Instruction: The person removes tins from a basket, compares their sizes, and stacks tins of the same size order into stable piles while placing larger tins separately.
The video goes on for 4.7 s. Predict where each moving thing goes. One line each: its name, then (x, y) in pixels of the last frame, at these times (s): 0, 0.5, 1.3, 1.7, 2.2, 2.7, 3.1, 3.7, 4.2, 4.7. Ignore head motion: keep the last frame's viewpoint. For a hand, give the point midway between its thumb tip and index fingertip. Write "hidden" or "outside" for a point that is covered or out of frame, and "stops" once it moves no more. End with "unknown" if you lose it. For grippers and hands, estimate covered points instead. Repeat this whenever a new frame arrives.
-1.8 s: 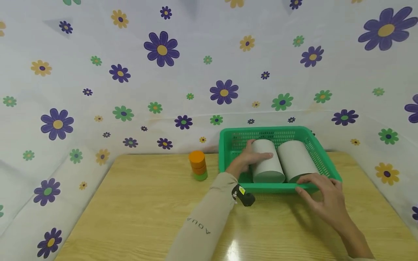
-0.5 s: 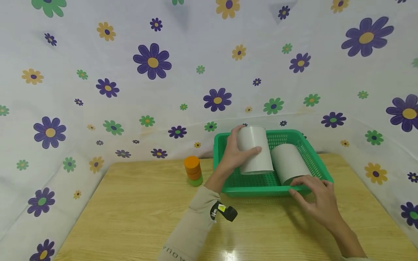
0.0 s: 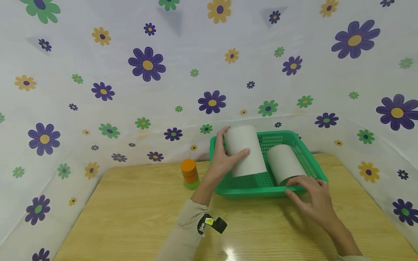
white cylindrical tin: (245, 151) (236, 153) (193, 163) (175, 161) (159, 157) (148, 158) (141, 157) (138, 157) (141, 160) (147, 164)
left hand: (239, 137) (226, 140) (181, 152) (164, 153) (148, 151) (141, 153) (136, 153) (138, 155) (142, 157) (148, 160)

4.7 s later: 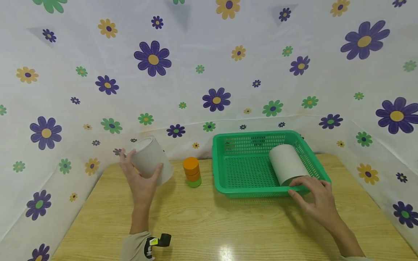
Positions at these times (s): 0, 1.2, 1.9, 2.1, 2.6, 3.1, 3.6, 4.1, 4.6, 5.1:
white cylindrical tin: (151, 160) (160, 169) stops
left hand: (151, 157) (163, 163) (165, 168) (165, 168) (167, 167) (165, 161) (202, 164) (241, 165) (260, 152) (275, 149)

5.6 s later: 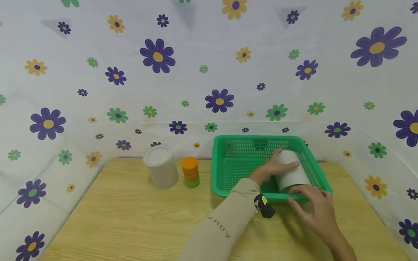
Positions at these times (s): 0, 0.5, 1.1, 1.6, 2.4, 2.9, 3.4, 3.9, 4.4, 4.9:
white cylindrical tin: (291, 171) (290, 172) (284, 168) (274, 163) (260, 165) (222, 175) (195, 190) (168, 197) (154, 196) (150, 196)
left hand: (287, 154) (287, 158) (280, 155) (269, 148) (252, 150) (214, 161) (185, 176) (163, 186) (154, 188) (152, 192)

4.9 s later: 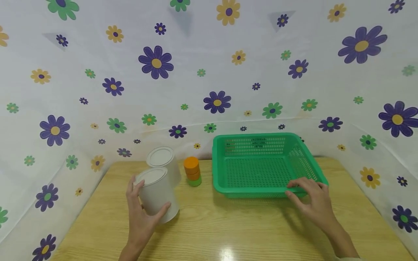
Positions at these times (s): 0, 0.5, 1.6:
left hand: (159, 191) (158, 195) (152, 199)

